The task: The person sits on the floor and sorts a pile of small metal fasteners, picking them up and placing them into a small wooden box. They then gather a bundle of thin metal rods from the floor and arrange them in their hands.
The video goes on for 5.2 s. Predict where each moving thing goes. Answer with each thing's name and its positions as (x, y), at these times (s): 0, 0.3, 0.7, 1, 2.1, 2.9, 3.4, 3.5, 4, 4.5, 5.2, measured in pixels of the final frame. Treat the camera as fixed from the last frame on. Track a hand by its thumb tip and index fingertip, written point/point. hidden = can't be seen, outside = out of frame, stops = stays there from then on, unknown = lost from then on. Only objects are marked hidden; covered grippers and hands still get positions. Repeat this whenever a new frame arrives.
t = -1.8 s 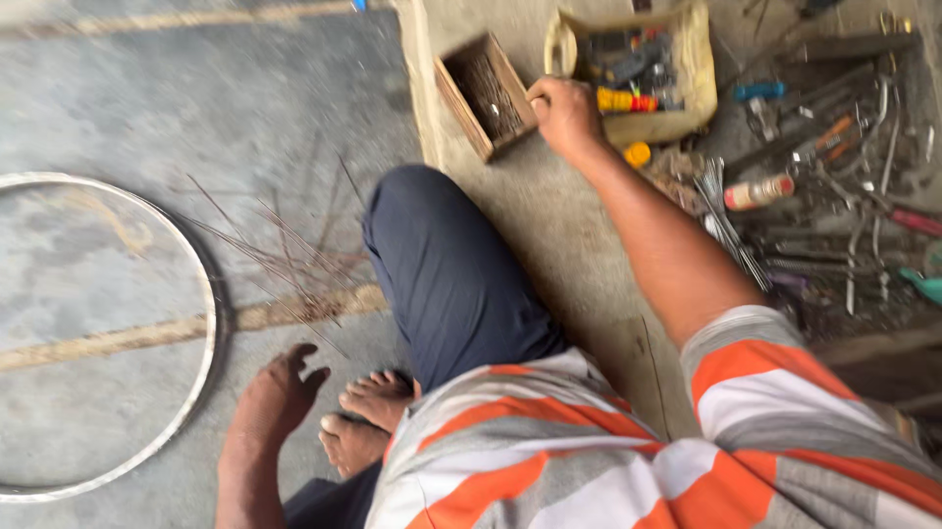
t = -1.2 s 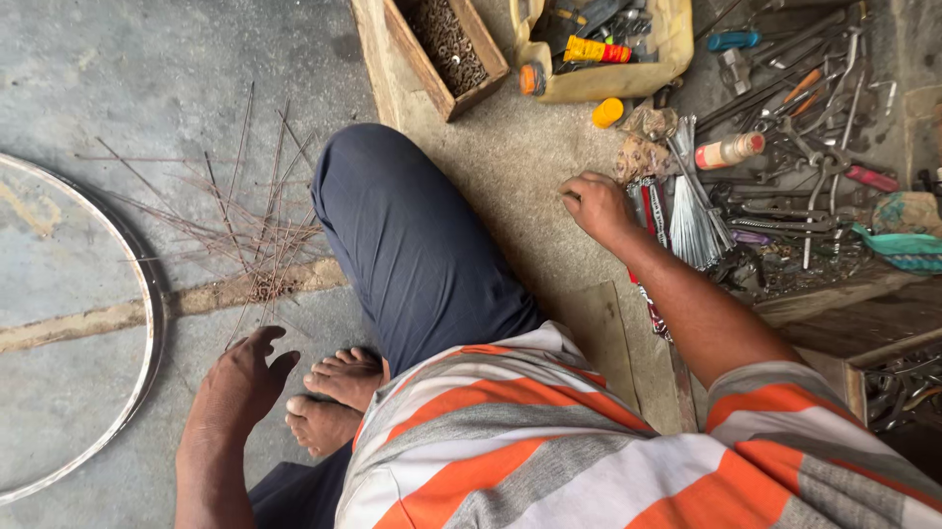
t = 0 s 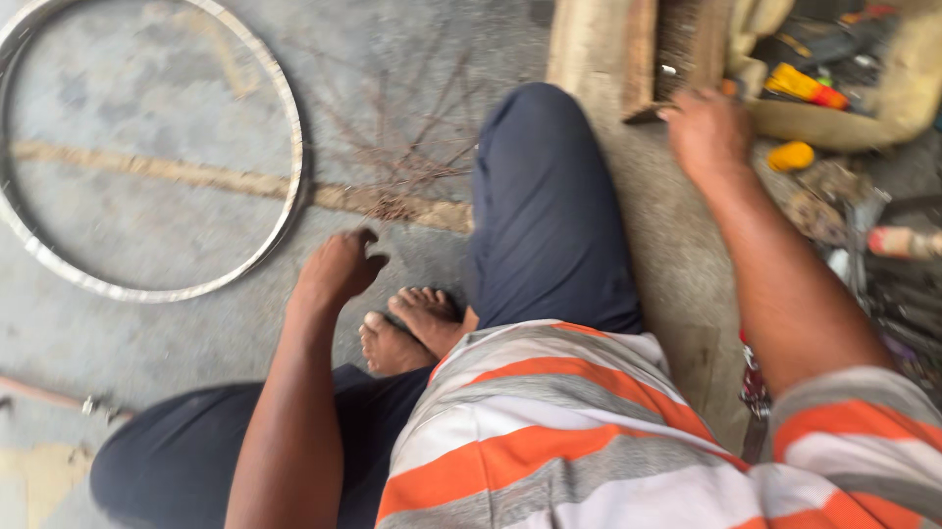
small wooden box: (676, 51) (643, 79) stops
small round metal spoke key: hidden (471, 174) (471, 174) (471, 174) hidden (473, 75) (758, 237) (751, 260) (654, 279) stops
left hand: (384, 260)/(372, 241) (351, 226)/(344, 224) (360, 211)/(333, 197) (355, 201)/(330, 189) (354, 193)/(332, 186) (356, 193)/(338, 191) (364, 191)/(340, 185) (366, 190)/(339, 183) (354, 183)/(339, 184) (352, 179)/(340, 177) (377, 164)/(365, 159)
right hand: (660, 111)/(677, 108) (580, 76)/(581, 51) (441, 203)/(450, 200) (417, 171)/(433, 167) (497, 97)/(500, 81) (511, 61)/(497, 61) (787, 232)/(772, 222) (760, 249)/(757, 240) (485, 117)/(496, 116) (465, 145)/(469, 142) (394, 132)/(426, 128)

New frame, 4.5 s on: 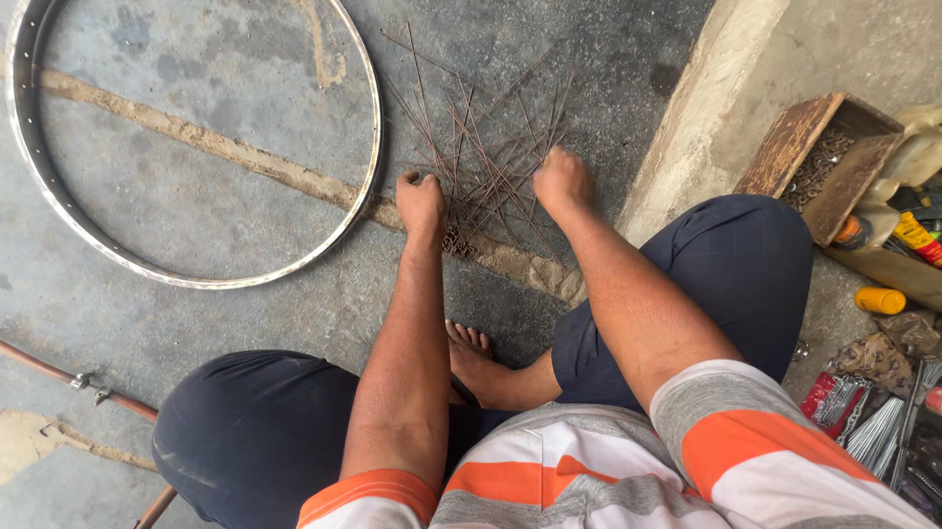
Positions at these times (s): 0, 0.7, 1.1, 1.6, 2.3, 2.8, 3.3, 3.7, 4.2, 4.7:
bundle of thin rusty spokes: (486, 162) (494, 143) (499, 149) (513, 151) (449, 139) (448, 135) (488, 122) (476, 117) (503, 124) (473, 128)
left hand: (431, 176)/(415, 171) (464, 168)/(450, 160) (481, 179)/(475, 170) (480, 180)/(476, 166) (372, 69)/(374, 47) (368, 135)/(370, 119) (487, 185)/(484, 181) (457, 108)/(435, 68) (539, 141)/(500, 83) (520, 171)/(498, 97)
right hand: (546, 170)/(550, 169) (489, 143)/(517, 145) (470, 163)/(519, 141) (509, 163)/(522, 156) (475, 178)/(482, 165) (483, 169)/(481, 151) (469, 140)/(477, 135) (463, 146)/(482, 152) (482, 141)/(484, 136) (475, 158)/(476, 156)

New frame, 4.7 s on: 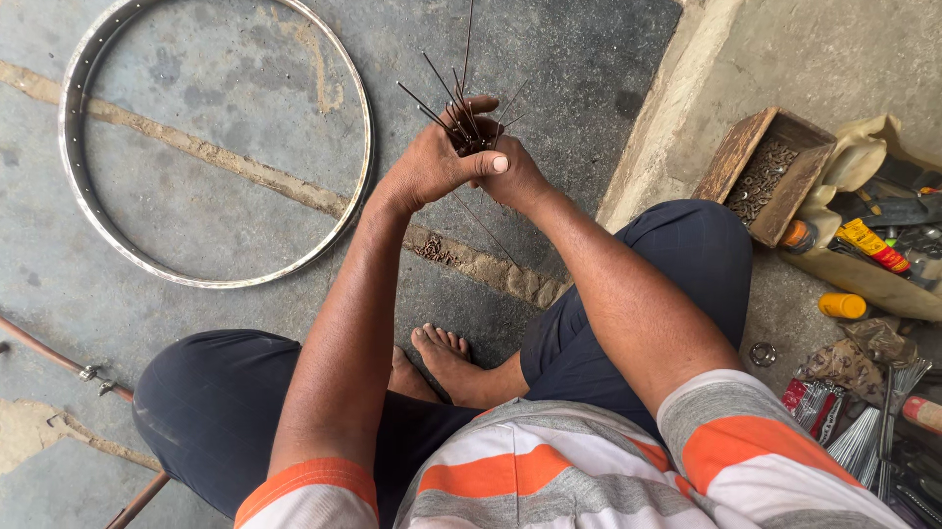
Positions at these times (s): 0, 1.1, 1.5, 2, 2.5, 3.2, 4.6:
bundle of thin rusty spokes: (471, 137) (486, 146) (508, 116) (605, 84) (590, 73) (591, 51) (559, 63)
left hand: (502, 172)/(487, 104) (516, 187)/(484, 77) (493, 125)/(430, 44) (498, 218)/(469, 213) (466, 199)/(460, 193) (463, 76)/(454, 73) (545, 125)/(536, 104)
right hand: (470, 164)/(470, 162) (467, 160)/(482, 153) (497, 126)/(499, 143) (583, 27)/(591, 38) (578, 1)/(578, 14) (587, 10)/outside (529, 31)/(535, 56)

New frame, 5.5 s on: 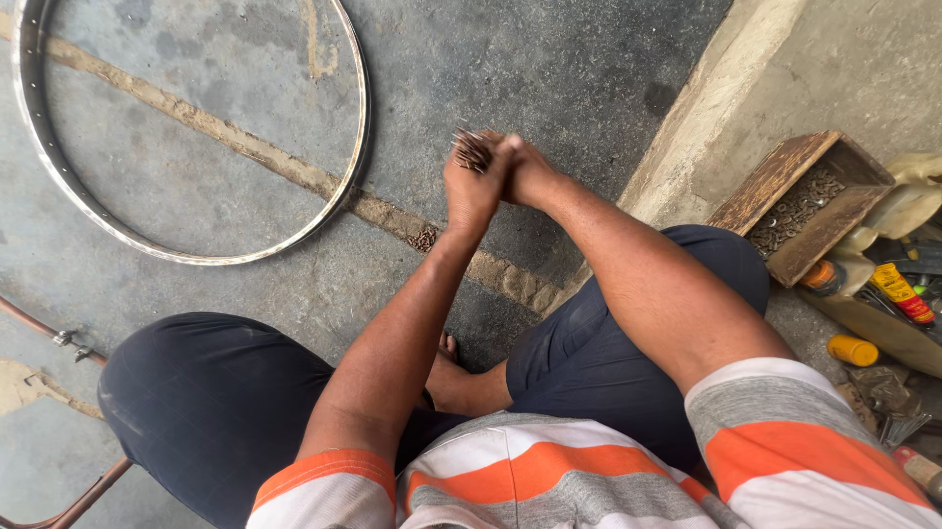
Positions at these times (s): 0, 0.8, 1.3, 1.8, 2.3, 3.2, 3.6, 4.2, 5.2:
bundle of thin rusty spokes: (475, 154) (392, 135) (389, 117) (380, 109) (569, 53) (579, 67) stops
handful of small rusty fasteners: (424, 238) (424, 238) (424, 238) (424, 238) (424, 238) (424, 238) (424, 238) (424, 238) (370, 178)
left hand: (516, 146)/(499, 149) (394, 98)/(414, 127) (368, 82)/(402, 112) (379, 91)/(418, 121) (472, 124)/(459, 115) (339, 128)/(348, 128) (352, 143)/(365, 145) (357, 143)/(371, 147) (352, 153)/(383, 146)
right hand: (482, 166)/(476, 160) (465, 165)/(476, 155) (539, 78)/(494, 71) (454, 201)/(449, 160) (573, 84)/(581, 76) (452, 211)/(425, 186) (447, 220)/(428, 200) (453, 218)/(448, 214) (453, 187)/(443, 175)

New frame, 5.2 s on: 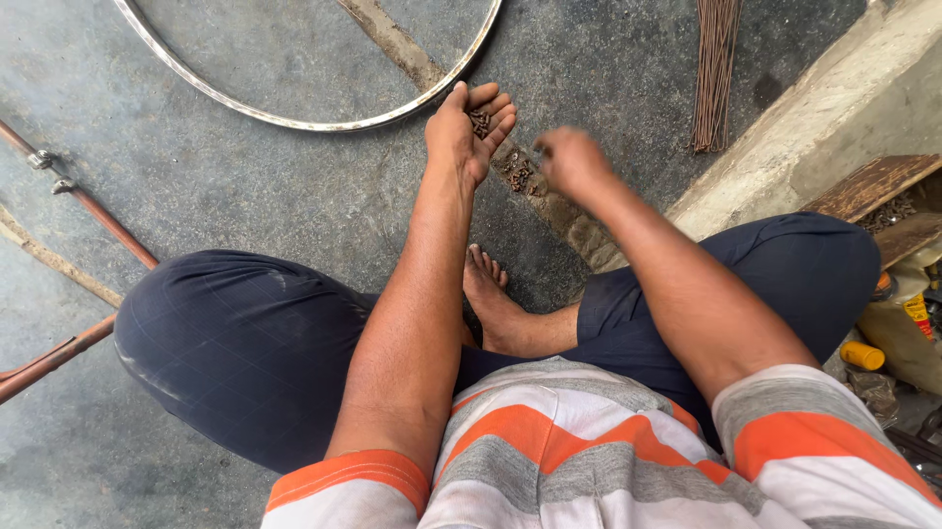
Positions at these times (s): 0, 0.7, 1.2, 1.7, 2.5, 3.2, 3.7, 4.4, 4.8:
handful of small rusty fasteners: (480, 123) (487, 118) (503, 116) (494, 126) (504, 145) (492, 131) (498, 135) stops
left hand: (457, 84)/(494, 87) (439, 72)/(502, 80) (451, 73)/(513, 87) (463, 78)/(498, 97) (485, 100)/(513, 117) (480, 93)/(502, 103) (480, 99)/(502, 117) stops
right hand: (546, 158)/(539, 140) (521, 195)/(510, 174) (523, 193)/(510, 173) (523, 198)/(516, 189) (520, 121)/(516, 113) (531, 189)/(531, 181) (529, 134)/(536, 129) (528, 180)/(535, 184) (531, 177)/(534, 168)

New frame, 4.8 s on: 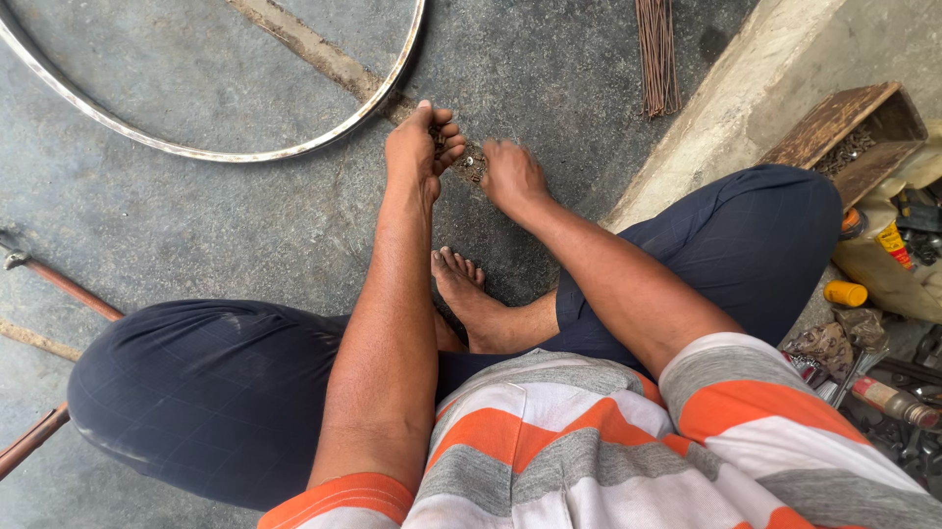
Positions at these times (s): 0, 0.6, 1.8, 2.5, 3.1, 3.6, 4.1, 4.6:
left hand: (421, 104)/(446, 117) (407, 97)/(434, 107) (405, 96)/(433, 106) (406, 93)/(434, 104) (406, 99)/(435, 108) stops
right hand: (492, 173)/(494, 163) (493, 158)/(484, 150) (471, 163)/(476, 149) (472, 163)/(473, 162) (450, 111)/(440, 102) (499, 167)/(496, 166) (489, 161)/(490, 164) (477, 138)/(480, 129)

